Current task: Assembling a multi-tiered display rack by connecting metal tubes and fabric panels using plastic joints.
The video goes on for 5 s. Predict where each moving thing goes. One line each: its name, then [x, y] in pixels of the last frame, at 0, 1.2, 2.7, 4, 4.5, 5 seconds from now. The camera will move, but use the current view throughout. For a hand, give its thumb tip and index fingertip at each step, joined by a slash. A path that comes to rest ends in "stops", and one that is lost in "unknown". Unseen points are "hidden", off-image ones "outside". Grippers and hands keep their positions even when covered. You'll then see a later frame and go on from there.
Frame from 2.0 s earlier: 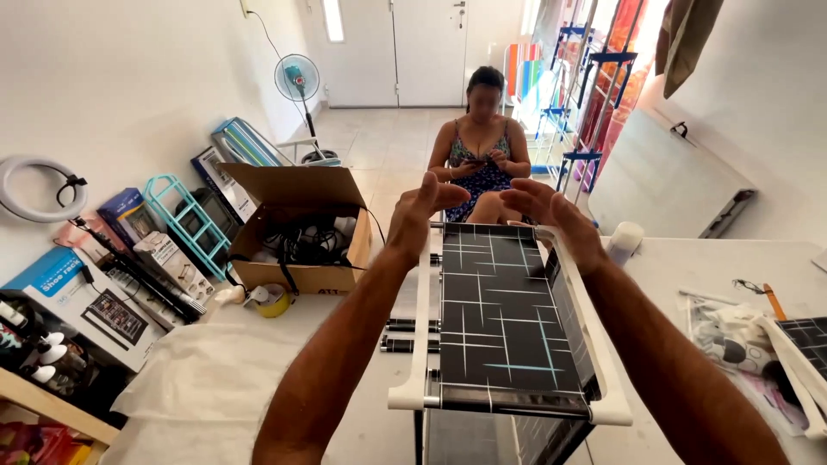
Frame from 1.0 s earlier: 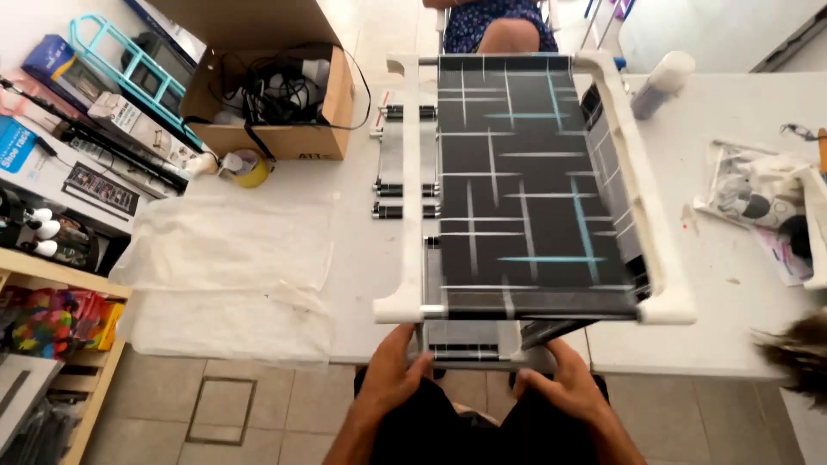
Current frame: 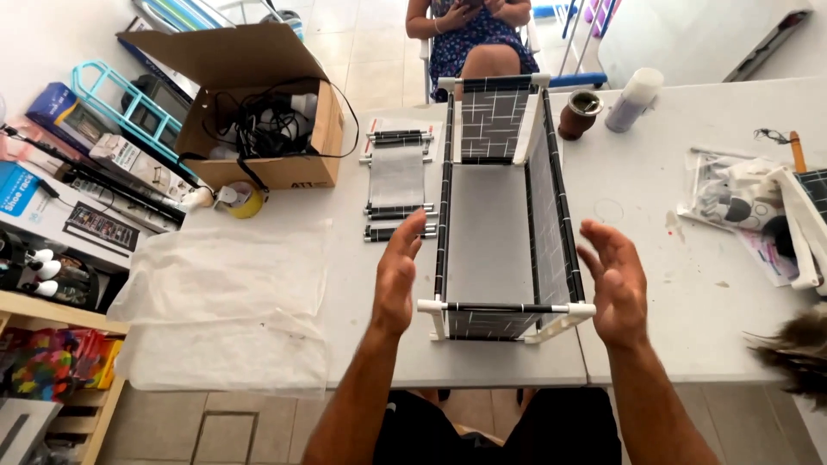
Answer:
black patterned rack with white plastic frames: [501, 213] [509, 213] [522, 228] [545, 242] [532, 254] [540, 240]
left hand: [415, 266]/[425, 219] [446, 297]/[439, 268] [355, 315]/[406, 277] [495, 284]/[502, 258] [411, 327]/[412, 302] [466, 369]/[427, 320]
right hand: [610, 279]/[595, 229] [585, 293]/[573, 271] [610, 305]/[614, 279] [587, 347]/[583, 335] [657, 340]/[646, 307] [653, 328]/[675, 274]

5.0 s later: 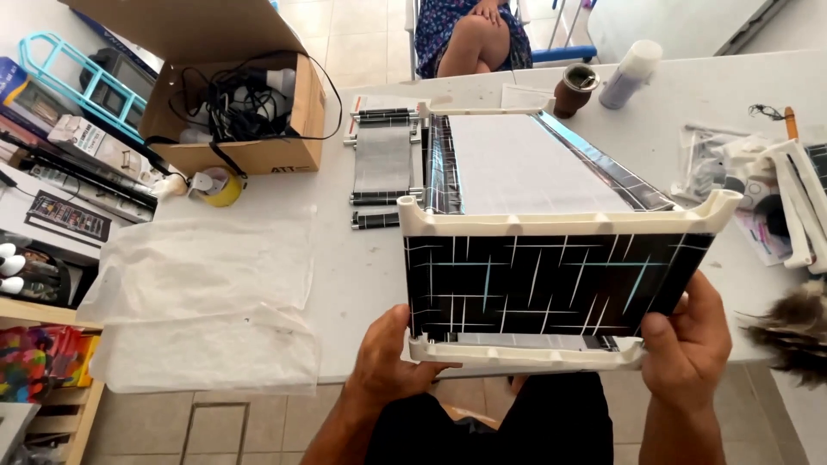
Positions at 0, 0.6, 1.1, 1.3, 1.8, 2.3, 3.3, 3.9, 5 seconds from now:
black patterned rack with white plastic frames: [536, 226] [537, 222] [537, 215] [541, 206] [528, 208] [524, 208] [534, 198] [525, 200] [527, 218]
left hand: [458, 362]/[416, 313] [465, 355]/[442, 316] [398, 308]/[428, 283] [409, 279]/[425, 302] [405, 279]/[421, 297] [399, 271]/[393, 308] [410, 258]/[402, 294] [398, 254]/[403, 283] [434, 311]/[441, 317]
right hand: [653, 316]/[676, 259] [673, 296]/[660, 321] [678, 280]/[646, 293] [674, 269]/[652, 299] [663, 266]/[648, 292] [662, 269]/[641, 285] [671, 271]/[642, 277] [655, 276]/[630, 287] [656, 317]/[615, 297]

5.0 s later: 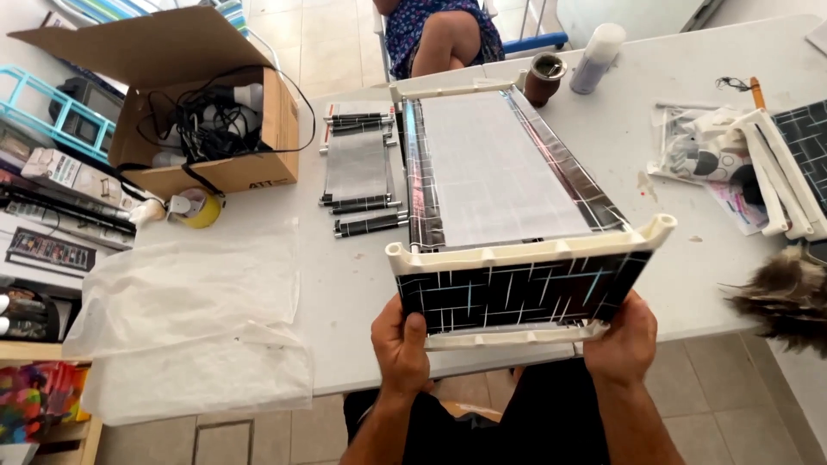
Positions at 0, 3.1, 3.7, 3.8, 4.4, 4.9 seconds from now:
black patterned rack with white plastic frames: [504, 213] [509, 247] [509, 247] [509, 247] [504, 242] [466, 200]
black patterned fabric panel with two tubes: [357, 164] [292, 117] [299, 186] [312, 197] [351, 234] [433, 278]
left hand: [415, 317]/[425, 321] [271, 91]/[280, 88] [265, 122]/[275, 132] [304, 140]/[306, 156] [314, 205]/[326, 217] [388, 285]/[401, 294]
right hand: [635, 300]/[595, 284] [725, 213]/[714, 209] [414, 244]/[402, 226] [417, 273]/[404, 250] [492, 304]/[495, 275] [512, 207]/[527, 179]

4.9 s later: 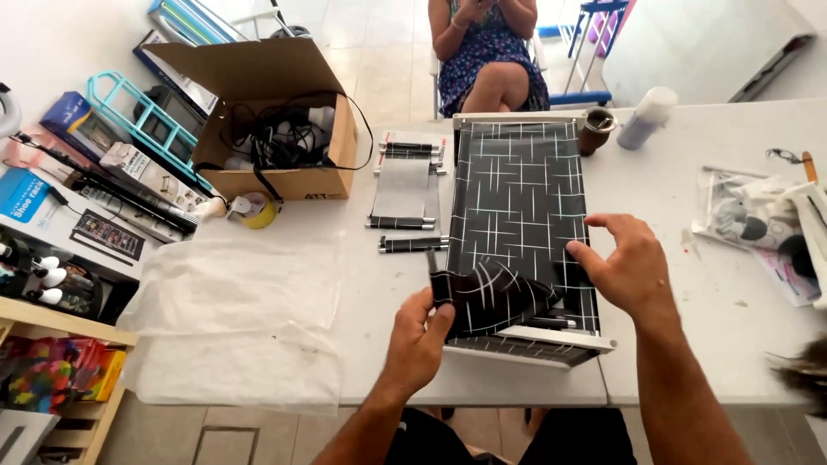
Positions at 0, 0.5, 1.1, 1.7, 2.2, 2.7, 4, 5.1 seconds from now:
black patterned rack with white plastic frames: [521, 232] [503, 221] stops
black patterned fabric panel with two tubes: [498, 297] [526, 265] [546, 210] [558, 291] [538, 292] [540, 294] [556, 317] [567, 324]
left hand: [455, 298]/[465, 309] [504, 241]/[506, 167] [519, 173]/[530, 117] [437, 259]/[424, 215] [424, 264]/[411, 226] [424, 265]/[412, 226] [428, 308]/[422, 293] [426, 302]/[434, 286]
right hand: [569, 245]/[586, 220] [525, 253]/[510, 254] [580, 209]/[582, 180] [651, 304]/[655, 288] [636, 323]/[705, 261] [634, 323]/[650, 322] [633, 338]/[700, 308] [650, 353]/[652, 344]

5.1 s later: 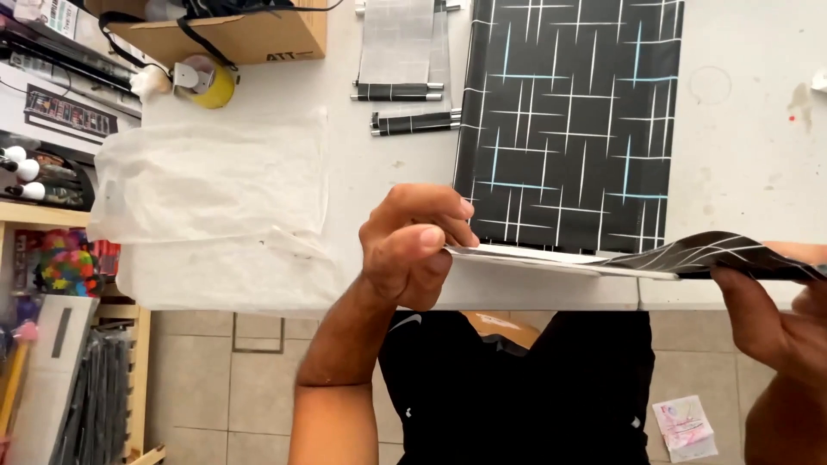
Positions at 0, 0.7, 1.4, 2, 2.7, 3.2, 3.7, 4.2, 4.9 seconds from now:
black patterned rack with white plastic frames: [569, 129] [569, 129] [569, 129] [569, 129] [625, 115] [669, 133] [726, 145] [696, 121] [685, 135]
black patterned fabric panel with two tubes: [633, 258] [624, 268] [648, 253] [641, 261] [769, 275] outside hidden hidden outside
black patterned fabric panel with two tubes: [397, 41] [397, 41] [397, 41] [397, 41] [397, 41] [397, 41] [397, 41] [397, 41] [396, 24]
left hand: [428, 252]/[439, 236] [427, 262]/[450, 209] [423, 237]/[447, 226] [436, 240]/[447, 239] [558, 305]/[544, 233] [692, 388]/[709, 290] [513, 205]/[460, 157] [506, 291]/[508, 246] [398, 88]/[412, 75]
right hand: [724, 273]/[733, 264] outside [408, 197]/[455, 211] [408, 209]/[447, 210] [556, 326]/[586, 280] [671, 318]/[689, 309] outside outside [694, 261]/[734, 236]

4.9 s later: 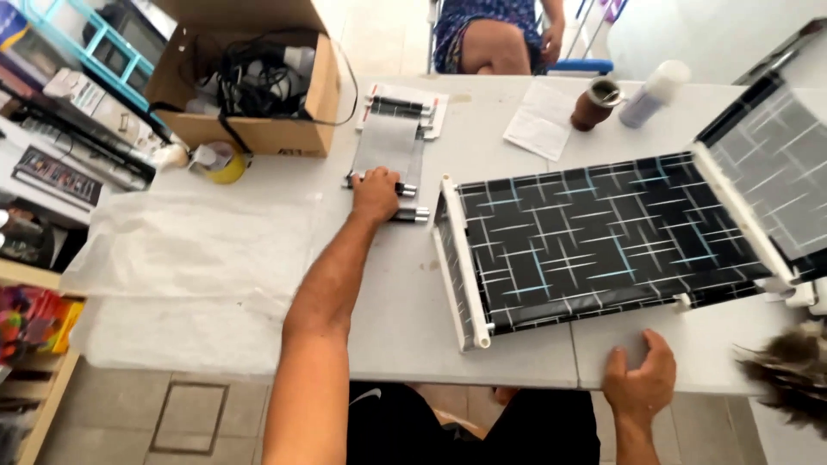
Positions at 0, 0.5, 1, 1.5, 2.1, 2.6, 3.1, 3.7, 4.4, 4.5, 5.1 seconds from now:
black patterned rack with white plastic frames: [601, 245] [601, 245] [616, 251] [676, 261] stops
black patterned fabric panel with two tubes: [389, 149] [396, 142] [395, 167] [458, 193] [583, 209] [632, 283] [617, 275] [591, 288] [582, 288] stops
left hand: [385, 193]/[396, 185] [373, 171]/[380, 163] [385, 124]/[393, 110] [481, 95]/[519, 57] [589, 104]/[660, 73] [556, 168]/[581, 125] [545, 163]/[558, 118] [515, 178]/[531, 159] [523, 183]/[536, 163] stops
right hand: [620, 350]/[647, 330] [556, 356]/[563, 339] [488, 354]/[496, 339] [619, 371]/[644, 334] [652, 276]/[692, 215] [697, 338]/[793, 324] [673, 336]/[754, 319] [656, 343]/[735, 334] [637, 358]/[702, 348] [635, 363]/[697, 353] [639, 373]/[710, 372]

